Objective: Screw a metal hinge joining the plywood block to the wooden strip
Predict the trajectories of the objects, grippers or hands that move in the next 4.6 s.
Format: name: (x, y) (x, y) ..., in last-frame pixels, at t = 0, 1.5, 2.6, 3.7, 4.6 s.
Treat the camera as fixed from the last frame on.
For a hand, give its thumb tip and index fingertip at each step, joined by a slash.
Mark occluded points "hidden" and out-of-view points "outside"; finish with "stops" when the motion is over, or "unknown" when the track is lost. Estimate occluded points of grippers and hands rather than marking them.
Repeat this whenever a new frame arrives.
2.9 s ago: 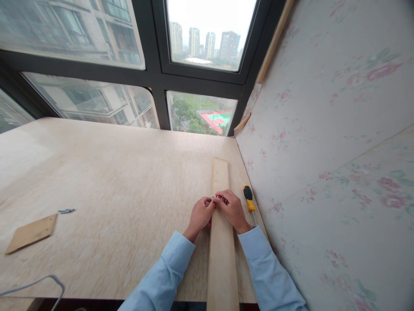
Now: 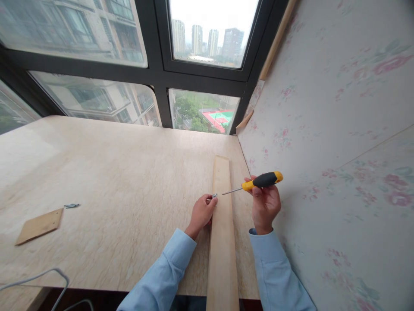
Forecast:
yellow and black screwdriver: (257, 182) (244, 186) (233, 178) (235, 178) (236, 175)
right hand: (256, 187)/(258, 180) (240, 192)/(246, 185) (228, 186)/(225, 158) (230, 188)/(241, 149) (223, 177)/(237, 149)

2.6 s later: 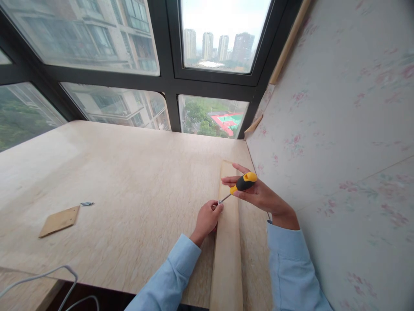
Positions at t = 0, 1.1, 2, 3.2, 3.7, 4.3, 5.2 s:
right hand: (235, 193)/(232, 164) (237, 195)/(249, 156) (230, 184)/(245, 156) (239, 194)/(244, 160) (236, 196)/(241, 162) (242, 194)/(242, 161) (236, 187)/(243, 168)

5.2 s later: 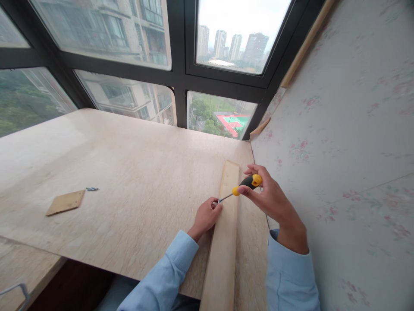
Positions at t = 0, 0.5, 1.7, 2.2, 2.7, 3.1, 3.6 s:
yellow and black screwdriver: (244, 186) (242, 186) (238, 188) (241, 184) (258, 177) (254, 205) (248, 204)
right hand: (237, 185)/(245, 167) (234, 187)/(246, 162) (234, 193)/(244, 160) (233, 185)/(244, 165) (258, 169)/(267, 153) (245, 189)/(244, 183) (243, 194)/(245, 189)

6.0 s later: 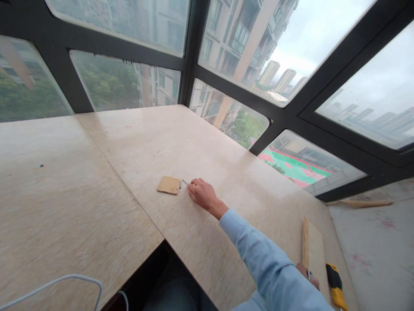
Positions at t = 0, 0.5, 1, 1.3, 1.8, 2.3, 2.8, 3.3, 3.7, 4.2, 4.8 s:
yellow and black screwdriver: (336, 289) (336, 289) (336, 289) (336, 289) (336, 289) (336, 289) (336, 289) (336, 289) (336, 289) (336, 289) (341, 298)
small metal screw: (186, 183) (232, 218) (319, 286) (341, 301) (323, 278) (318, 277) (316, 279) (305, 276) stops
right hand: (190, 190)/(189, 191) (225, 216)/(219, 212) (339, 294)/(332, 288) outside (353, 292)/(337, 276) (341, 285)/(330, 275) (331, 284)/(326, 283) (318, 283)/(313, 282) (320, 284)/(314, 278) (334, 284)/(322, 280) (339, 294)/(341, 303)

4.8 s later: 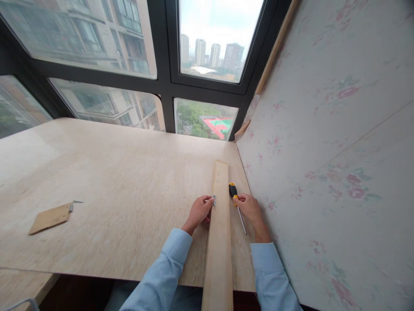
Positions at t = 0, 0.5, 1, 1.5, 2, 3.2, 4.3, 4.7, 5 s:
yellow and black screwdriver: (236, 200) (229, 189) (232, 187) (236, 187) (241, 173) (238, 182) (236, 183) (235, 185) (233, 184)
right hand: (234, 198)/(236, 203) (229, 188)/(227, 188) (230, 187)/(228, 184) (236, 187)/(237, 184) (237, 179)/(240, 172) (232, 187)/(234, 181) (231, 186)/(233, 181) (227, 191)/(230, 180) (230, 189)/(226, 170)

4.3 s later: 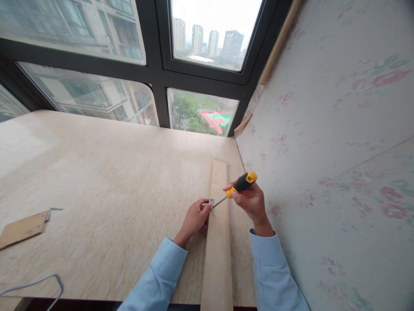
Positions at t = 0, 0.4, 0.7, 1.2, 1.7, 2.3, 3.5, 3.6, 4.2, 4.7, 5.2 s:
yellow and black screwdriver: (237, 187) (236, 190) (234, 190) (231, 194) (232, 189) (236, 192) (231, 189) (231, 190) (234, 196) (233, 193) (233, 200)
right hand: (232, 192)/(234, 185) (227, 197)/(230, 184) (231, 197)/(226, 173) (225, 202)/(223, 181) (221, 198)/(226, 188) (221, 201)/(226, 190) (222, 200)/(222, 192) (219, 200)/(223, 192) (234, 200)/(234, 174) (221, 200)/(233, 192) (228, 209)/(226, 192)

